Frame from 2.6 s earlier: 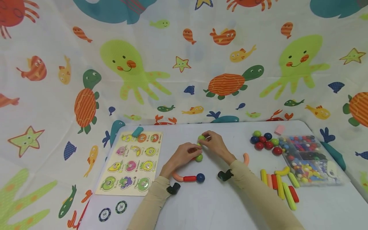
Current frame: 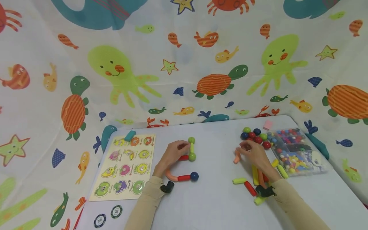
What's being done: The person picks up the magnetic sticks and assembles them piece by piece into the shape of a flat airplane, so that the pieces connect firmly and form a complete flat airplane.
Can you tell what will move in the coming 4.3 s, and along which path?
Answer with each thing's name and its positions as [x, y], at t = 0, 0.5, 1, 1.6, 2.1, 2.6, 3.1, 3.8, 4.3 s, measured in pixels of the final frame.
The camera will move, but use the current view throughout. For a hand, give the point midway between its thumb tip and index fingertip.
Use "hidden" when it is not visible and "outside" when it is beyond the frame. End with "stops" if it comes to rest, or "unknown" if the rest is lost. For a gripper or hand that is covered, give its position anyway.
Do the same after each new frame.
curved pink magnetic stick: [237, 155] [236, 156] [233, 155] [219, 144] [202, 137] stops
left hand: [187, 147] [185, 142] [185, 139] stops
right hand: [236, 148] [236, 155] [231, 154] [217, 145] [199, 139] [195, 139] [194, 138] [212, 134] [235, 134]

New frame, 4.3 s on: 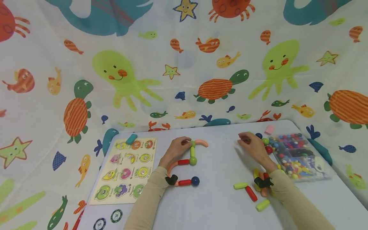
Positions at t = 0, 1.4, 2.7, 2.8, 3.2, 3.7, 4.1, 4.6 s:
red magnetic ball: hidden [250, 146] [219, 144] [214, 144] [208, 145] stops
right hand: [236, 138] [248, 146] [216, 145] [212, 146] [205, 147] [207, 145] [218, 143] [245, 151]

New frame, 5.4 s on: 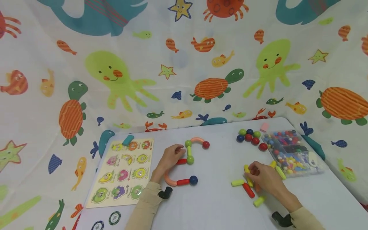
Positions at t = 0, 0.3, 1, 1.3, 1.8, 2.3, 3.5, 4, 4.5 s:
long yellow magnetic stick: [248, 175] [247, 174] [233, 160] [222, 155] [211, 155] [208, 153] stops
left hand: [182, 149] [182, 150] [183, 151] [183, 152] [187, 154] [188, 157] [188, 158] [187, 157] [186, 153]
right hand: [245, 173] [243, 173] [230, 158] [219, 154] [209, 153] [206, 151] [240, 138] [242, 136] [239, 138]

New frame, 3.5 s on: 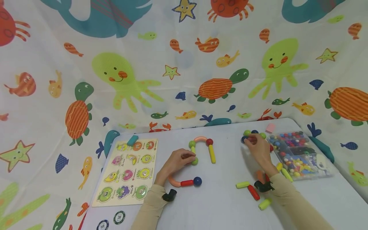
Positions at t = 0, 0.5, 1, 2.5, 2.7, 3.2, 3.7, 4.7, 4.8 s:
blue magnetic ball: [244, 139] [245, 139] [244, 140] [240, 145] [237, 146] [226, 156] [218, 164] stops
left hand: [192, 158] [191, 158] [190, 154] [212, 154] [212, 154] [212, 153] [213, 153] [195, 150] [192, 152]
right hand: [245, 139] [247, 137] [244, 139] [238, 144] [235, 147] [223, 158] [215, 165] [226, 161] [231, 161]

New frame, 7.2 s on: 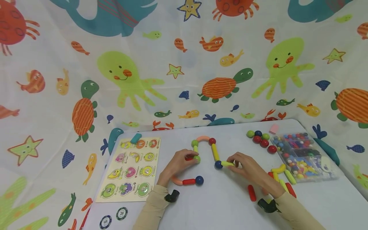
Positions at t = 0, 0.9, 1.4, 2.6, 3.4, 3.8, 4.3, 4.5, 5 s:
green magnetic ball: [195, 143] [195, 143] [195, 143] [195, 143] [195, 143] [195, 143] [191, 142] [188, 139] [187, 133]
curved pink magnetic stick: [203, 138] [203, 138] [203, 138] [203, 138] [203, 138] [203, 138] [197, 135] [194, 133] [193, 126]
red magnetic ball: [212, 141] [212, 141] [212, 141] [212, 141] [212, 141] [212, 141] [206, 135] [203, 133] [202, 127]
long yellow magnetic stick: [215, 153] [215, 153] [215, 153] [215, 153] [215, 153] [215, 153] [208, 144] [205, 142] [204, 136]
blue magnetic ball: [219, 165] [219, 165] hidden [217, 162] [216, 158] [215, 158] [212, 156] [209, 154] [207, 146]
short light green magnetic stick: [228, 164] [207, 159] [205, 158] [206, 159] [206, 158] [206, 159] [202, 157] [199, 155] [198, 147]
multicolored magnetic stick and ball assembly: [189, 181] [189, 181] [189, 181] [189, 181] [189, 181] [189, 181] [188, 179] [185, 175] [183, 165]
left hand: [195, 159] [195, 159] [195, 158] [202, 160] [203, 159] [201, 159] [189, 183] [185, 179] [183, 168]
right hand: [225, 167] [204, 161] [203, 160] [212, 164] [211, 160] [211, 160] [207, 159] [205, 156] [203, 148]

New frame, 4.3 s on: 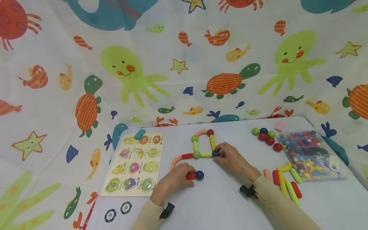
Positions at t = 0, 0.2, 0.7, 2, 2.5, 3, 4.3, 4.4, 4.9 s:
green magnetic ball: [194, 139] [192, 136] [191, 130] stops
curved pink magnetic stick: [201, 132] [198, 130] [197, 124] stops
red magnetic ball: [210, 133] [207, 131] [206, 125] stops
long yellow magnetic stick: [213, 143] [209, 140] [208, 134] stops
blue magnetic ball: [216, 154] [212, 151] [211, 144] stops
short light green magnetic stick: [206, 155] [203, 152] [202, 144] stops
short red magnetic stick: [256, 192] [256, 192] [256, 192] [256, 192] [255, 191] [236, 182] [195, 172] stops
multicolored magnetic stick and ball assembly: [191, 176] [188, 173] [186, 163] stops
left hand: [192, 180] [189, 176] [187, 165] [190, 163] stops
right hand: [211, 156] [208, 153] [206, 145] [252, 176] [249, 191] [233, 183] [193, 171] stops

